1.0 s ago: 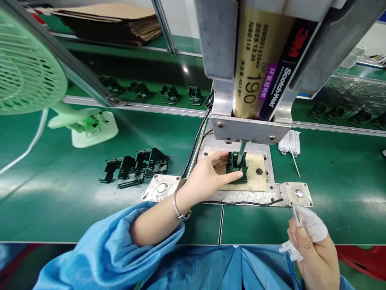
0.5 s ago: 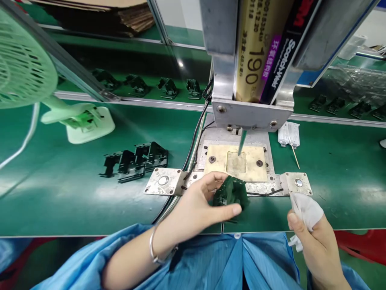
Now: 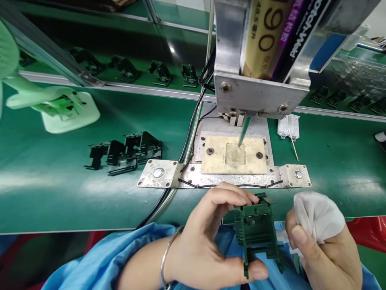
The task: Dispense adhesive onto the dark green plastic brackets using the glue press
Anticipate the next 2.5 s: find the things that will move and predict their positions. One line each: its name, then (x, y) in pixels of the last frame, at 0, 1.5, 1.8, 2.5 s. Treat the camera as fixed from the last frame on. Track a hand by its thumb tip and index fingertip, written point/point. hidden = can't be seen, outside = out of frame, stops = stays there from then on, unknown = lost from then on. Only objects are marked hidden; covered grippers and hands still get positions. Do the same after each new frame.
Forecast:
white wiping cloth: (317, 217) (319, 87) (309, 108) (274, 180)
dark green plastic bracket: (258, 232) (306, 92) hidden hidden
right hand: (292, 223)/(290, 223) (304, 91)/(310, 91) unknown

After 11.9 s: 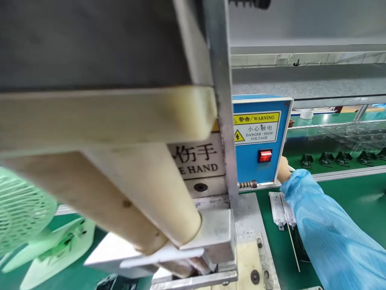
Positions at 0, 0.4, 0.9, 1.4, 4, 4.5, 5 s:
dark green plastic bracket: hidden hidden outside outside (231, 281) stops

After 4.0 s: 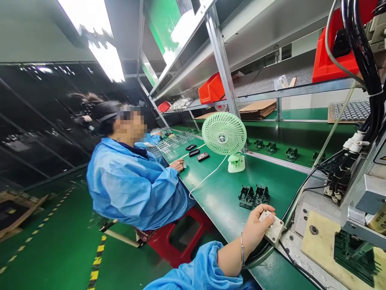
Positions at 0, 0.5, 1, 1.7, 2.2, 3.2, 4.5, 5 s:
dark green plastic bracket: (355, 255) (355, 255) (355, 255) (355, 255) (355, 255) (358, 284) hidden hidden
left hand: (277, 216)/(274, 212) (277, 215)/(273, 212) (277, 211)/(272, 205) (279, 212)/(273, 205) (285, 216)/(281, 204) outside/(360, 273) unknown

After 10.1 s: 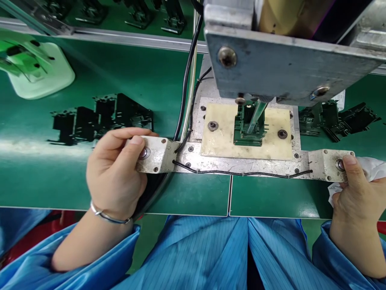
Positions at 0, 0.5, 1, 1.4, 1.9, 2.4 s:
white wiping cloth: (369, 171) (367, 171) (362, 170) (360, 170) (361, 168) hidden
dark green plastic bracket: (250, 124) (250, 124) (250, 124) (250, 124) (240, 169) hidden
right hand: (342, 155)/(356, 169) (342, 154)/(351, 166) (336, 156)/(341, 164) (335, 155)/(340, 165) (343, 155)/(341, 157) unknown

